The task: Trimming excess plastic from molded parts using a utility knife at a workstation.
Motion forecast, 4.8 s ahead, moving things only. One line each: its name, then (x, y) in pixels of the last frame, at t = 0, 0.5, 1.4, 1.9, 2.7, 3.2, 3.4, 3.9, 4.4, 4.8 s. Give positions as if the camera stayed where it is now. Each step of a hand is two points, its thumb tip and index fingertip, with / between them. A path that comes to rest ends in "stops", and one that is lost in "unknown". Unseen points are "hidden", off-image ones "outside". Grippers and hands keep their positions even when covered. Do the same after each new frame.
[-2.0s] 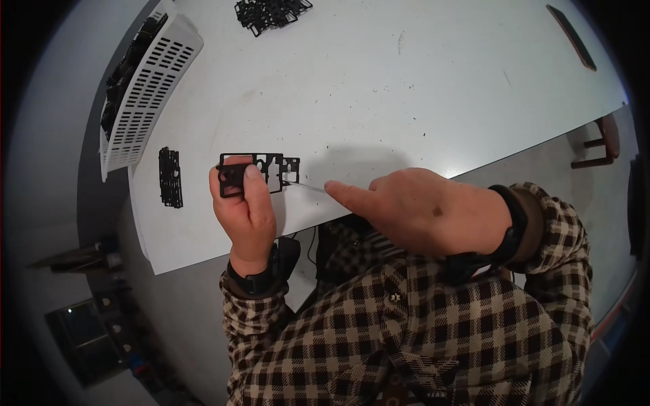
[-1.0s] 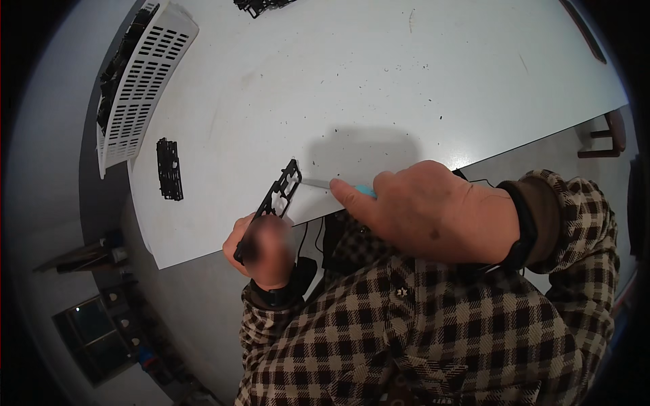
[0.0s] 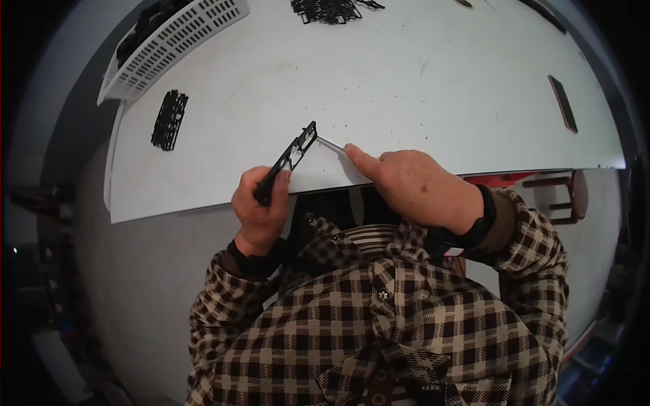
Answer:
knife with light blue handle: (349, 155) (365, 155) (364, 161) (372, 157) (358, 217) (380, 173) (370, 159) (365, 162) (370, 178) (355, 174)
right hand: (383, 183)/(349, 151) (379, 156)/(359, 145) (383, 157)/(351, 150) (387, 159)/(359, 145) (376, 211)/(348, 187) (401, 176)/(375, 147) (398, 180)/(366, 151) (387, 184)/(356, 155) (387, 188)/(363, 162) (384, 189)/(355, 160)

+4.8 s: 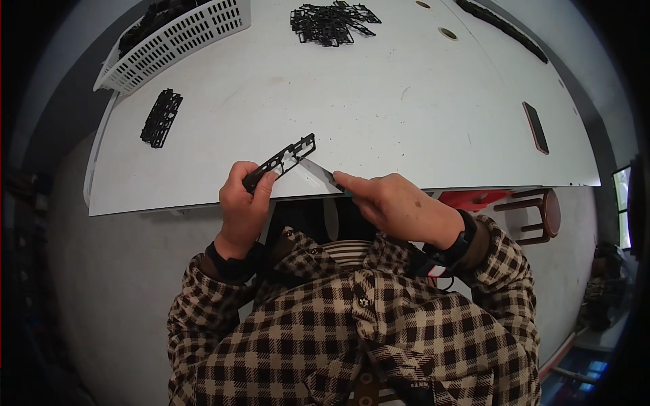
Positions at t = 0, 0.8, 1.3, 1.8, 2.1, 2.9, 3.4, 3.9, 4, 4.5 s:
black molded plastic frame: (280, 162) (280, 157) (282, 168) (303, 220) (269, 218) (307, 121) (325, 70) (334, 75) (337, 78) (340, 87)
knife with light blue handle: (338, 184) (330, 177) (418, 194) (344, 242) (440, 208) (360, 98) (400, 68) (399, 73) (401, 74) (399, 81)
left hand: (271, 173)/(259, 175) (267, 171)/(258, 169) (260, 187)/(248, 185) (281, 240)/(263, 232) (246, 246)/(227, 232) (303, 134)/(284, 129) (306, 72)/(292, 66) (313, 74)/(301, 76) (314, 76)/(303, 77) (321, 86)/(310, 79)
right hand: (364, 199)/(338, 171) (360, 198)/(334, 168) (387, 211)/(388, 179) (362, 233)/(356, 227) (379, 246)/(385, 239) (367, 106)/(373, 102) (383, 72)/(374, 70) (383, 91)/(369, 89) (386, 95)/(372, 92) (397, 109)/(375, 101)

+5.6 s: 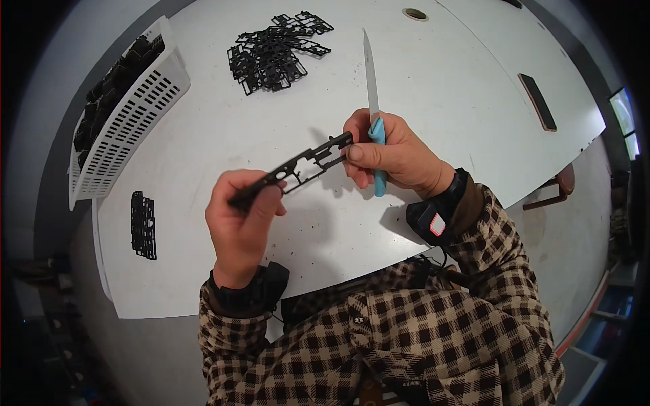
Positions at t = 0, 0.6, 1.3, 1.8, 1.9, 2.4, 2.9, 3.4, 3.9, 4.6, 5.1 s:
black molded plastic frame: (295, 171) (284, 140) (285, 138) (281, 139) (280, 138) (284, 139) (280, 138) (267, 119) (277, 119) (288, 116) (290, 117)
knife with light blue handle: (376, 122) (310, 182) (343, 185) (331, 180) (331, 177) (332, 177) (333, 173) (354, 164) (326, 141) (329, 136) (321, 127)
left hand: (275, 193)/(263, 181) (286, 177)/(288, 175) (274, 169)/(277, 170) (276, 170)/(279, 172) (276, 169)/(279, 172) (277, 170)/(280, 174) (277, 170)/(280, 174) (265, 165)/(269, 162) (287, 189)/(284, 182) (285, 184)/(280, 179) (288, 189)/(287, 181)
right hand: (349, 159)/(354, 148) (304, 187)/(302, 178) (366, 206)/(345, 178) (363, 206)/(334, 179) (365, 204)/(336, 176) (365, 201)/(334, 174) (366, 199)/(338, 171) (361, 183)/(349, 159) (299, 157)/(307, 163) (299, 155)/(304, 161) (298, 153)/(299, 158)

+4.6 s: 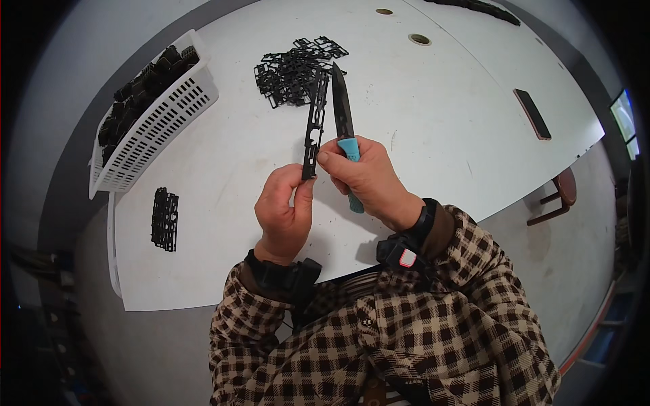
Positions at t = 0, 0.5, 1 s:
black molded plastic frame: (315, 123) (316, 124) (278, 120)
knife with light blue handle: (347, 140) (341, 132) (366, 110)
left hand: (309, 180)/(305, 174) (311, 184)/(312, 175) (276, 147)/(278, 149)
right hand: (322, 154)/(326, 160) (322, 152)/(322, 157) (343, 125)/(343, 129)

